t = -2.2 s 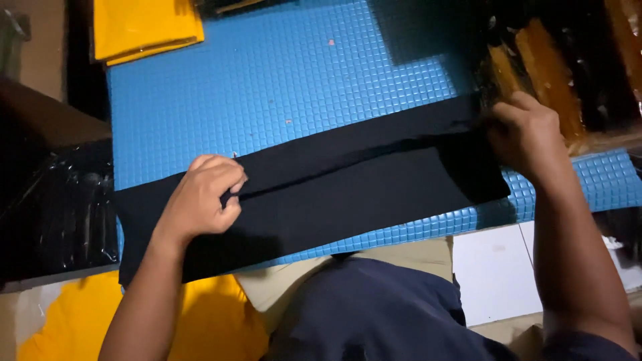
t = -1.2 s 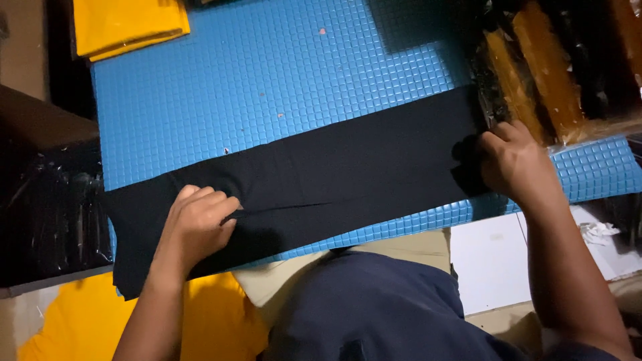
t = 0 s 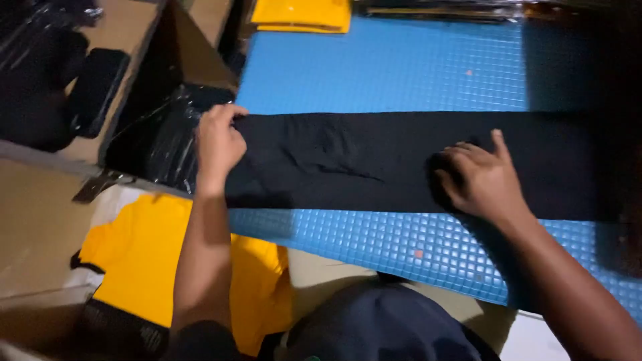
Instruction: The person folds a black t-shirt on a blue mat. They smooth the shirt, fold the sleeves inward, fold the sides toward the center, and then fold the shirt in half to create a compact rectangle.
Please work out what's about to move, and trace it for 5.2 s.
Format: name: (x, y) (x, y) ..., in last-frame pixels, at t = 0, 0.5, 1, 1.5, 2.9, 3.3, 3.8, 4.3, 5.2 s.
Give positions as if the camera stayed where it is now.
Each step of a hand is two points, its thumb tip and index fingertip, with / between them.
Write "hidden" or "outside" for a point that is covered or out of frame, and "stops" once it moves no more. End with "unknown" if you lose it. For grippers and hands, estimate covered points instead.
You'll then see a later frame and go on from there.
left hand: (234, 128)/(249, 116) (234, 117)/(233, 107) (252, 135)/(244, 136) (247, 124)/(240, 128) (241, 118)/(238, 104) (245, 124)/(238, 109) (245, 123)/(235, 110) (276, 209)/(255, 211) (262, 228)/(266, 228)
right hand: (443, 176)/(445, 152) (372, 177)/(373, 161) (319, 166)/(314, 138) (300, 246)/(295, 207) (293, 230)/(285, 215) (306, 219)/(309, 213) (299, 224)/(307, 221) (343, 203)/(339, 192) (335, 224)/(341, 208)

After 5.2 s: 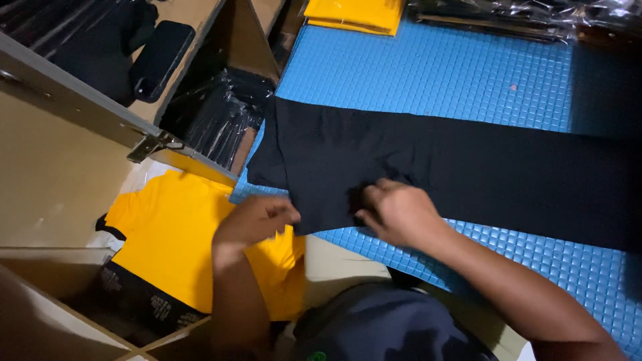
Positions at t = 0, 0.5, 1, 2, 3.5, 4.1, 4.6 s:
left hand: (293, 213)/(296, 214) (304, 129)/(293, 106) (300, 133)/(308, 140) (316, 107)/(307, 106) (376, 144)/(356, 107) (419, 180)/(411, 138) (420, 181)/(411, 139)
right hand: (363, 219)/(370, 205) (301, 224)/(307, 219) (315, 187)/(321, 179) (390, 149)/(396, 117) (482, 150)/(515, 128) (583, 184)/(629, 187) (599, 199)/(612, 160)

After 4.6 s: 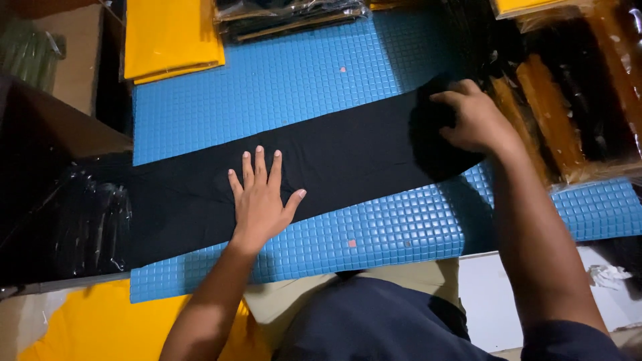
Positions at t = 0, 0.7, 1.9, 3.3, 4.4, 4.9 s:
black t-shirt: (306, 170) (287, 175) (289, 156) stops
left hand: (303, 189)/(278, 154) (302, 191)/(276, 155) (298, 179)/(293, 135) (403, 216)/(386, 192) (436, 246)/(413, 190) (407, 225)/(403, 193)
right hand: (442, 134)/(435, 100) (385, 148)/(387, 127) (391, 172)/(387, 141) (395, 138)/(399, 117) (384, 148)/(374, 110) (413, 131)/(397, 123)

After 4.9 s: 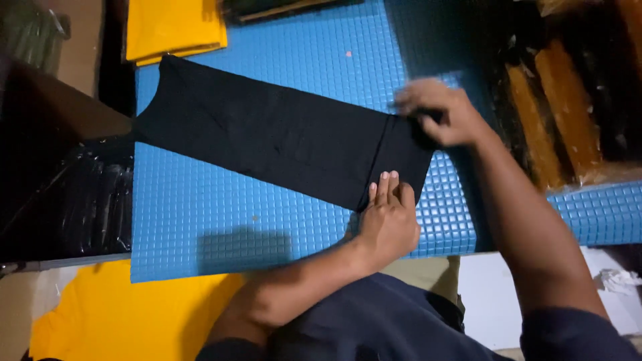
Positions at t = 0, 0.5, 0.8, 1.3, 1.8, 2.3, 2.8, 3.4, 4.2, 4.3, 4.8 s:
black t-shirt: (286, 136) (280, 133) (285, 135) (325, 153) (285, 127) (289, 159) (288, 166) (281, 171) (284, 171) (284, 172) (277, 169)
left hand: (406, 218)/(404, 185) (386, 196)/(390, 186) (407, 220)/(377, 174) (409, 212)/(397, 225) (216, 131)/(226, 141) (205, 138)/(209, 150) (195, 151)/(201, 159) (266, 148)/(250, 122) (276, 118)/(273, 90) (274, 116)/(269, 88) (324, 187)/(301, 154)
right hand: (418, 120)/(401, 111) (428, 148)/(404, 142) (414, 144)/(407, 137) (452, 108)/(446, 110) (245, 47)/(256, 54) (283, 117)/(271, 95) (282, 120)/(271, 92) (278, 164)/(257, 127) (278, 247)/(262, 198) (281, 256)/(262, 208) (356, 172)/(360, 146)

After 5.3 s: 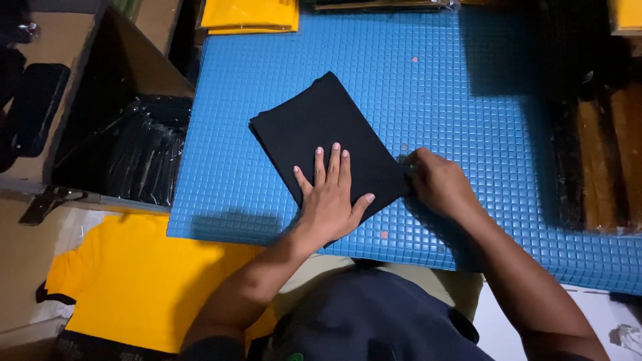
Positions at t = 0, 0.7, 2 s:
left hand: (371, 193)/(345, 155) (345, 197)/(303, 160) (297, 140)/(259, 129)
right hand: (408, 178)/(408, 165) (369, 180)/(364, 143) (328, 201)/(336, 142)

